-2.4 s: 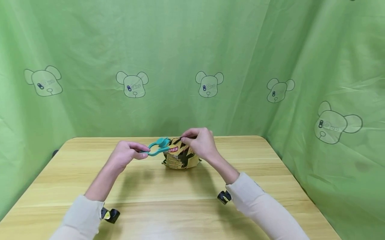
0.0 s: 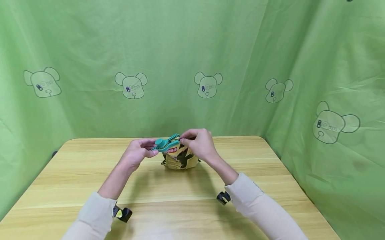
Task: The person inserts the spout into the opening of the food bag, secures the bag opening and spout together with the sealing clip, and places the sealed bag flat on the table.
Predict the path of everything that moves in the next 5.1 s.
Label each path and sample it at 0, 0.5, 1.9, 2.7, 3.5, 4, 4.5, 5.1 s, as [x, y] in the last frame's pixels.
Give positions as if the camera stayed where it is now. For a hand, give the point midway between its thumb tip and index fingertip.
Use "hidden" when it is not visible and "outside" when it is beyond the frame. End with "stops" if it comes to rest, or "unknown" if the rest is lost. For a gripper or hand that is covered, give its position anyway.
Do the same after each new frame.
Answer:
left hand: [169, 146] [168, 145] [168, 145] [173, 146] [179, 145] stops

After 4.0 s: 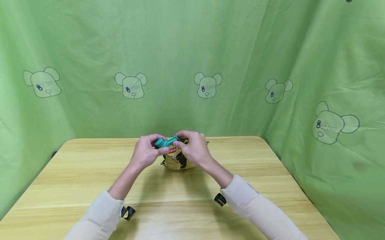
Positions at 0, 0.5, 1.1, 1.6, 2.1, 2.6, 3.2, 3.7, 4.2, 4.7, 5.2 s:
left hand: [179, 145] [178, 145] [178, 145] [178, 145] [178, 145] [178, 145] [177, 145] [175, 147] [174, 147] [174, 152] [174, 152]
right hand: [183, 140] [183, 140] [184, 140] [183, 140] [184, 140] [184, 141] [201, 140] [209, 148] stops

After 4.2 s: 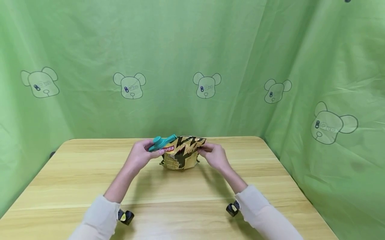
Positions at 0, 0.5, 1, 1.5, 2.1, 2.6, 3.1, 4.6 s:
teal sealing clip with spout: [162, 142] [163, 142] [163, 141] [163, 134] [163, 131] [161, 143] [163, 147] [163, 154]
yellow and black snack bag: [180, 154] [181, 154] [181, 154] [181, 151] [181, 154] [180, 166] [181, 169] [181, 173]
left hand: [173, 147] [173, 152] [173, 152] [173, 151] [173, 153] [172, 164] [173, 167] [173, 169]
right hand: [207, 148] [206, 148] [205, 149] [207, 148] [207, 150] [206, 159] [206, 163] [209, 166]

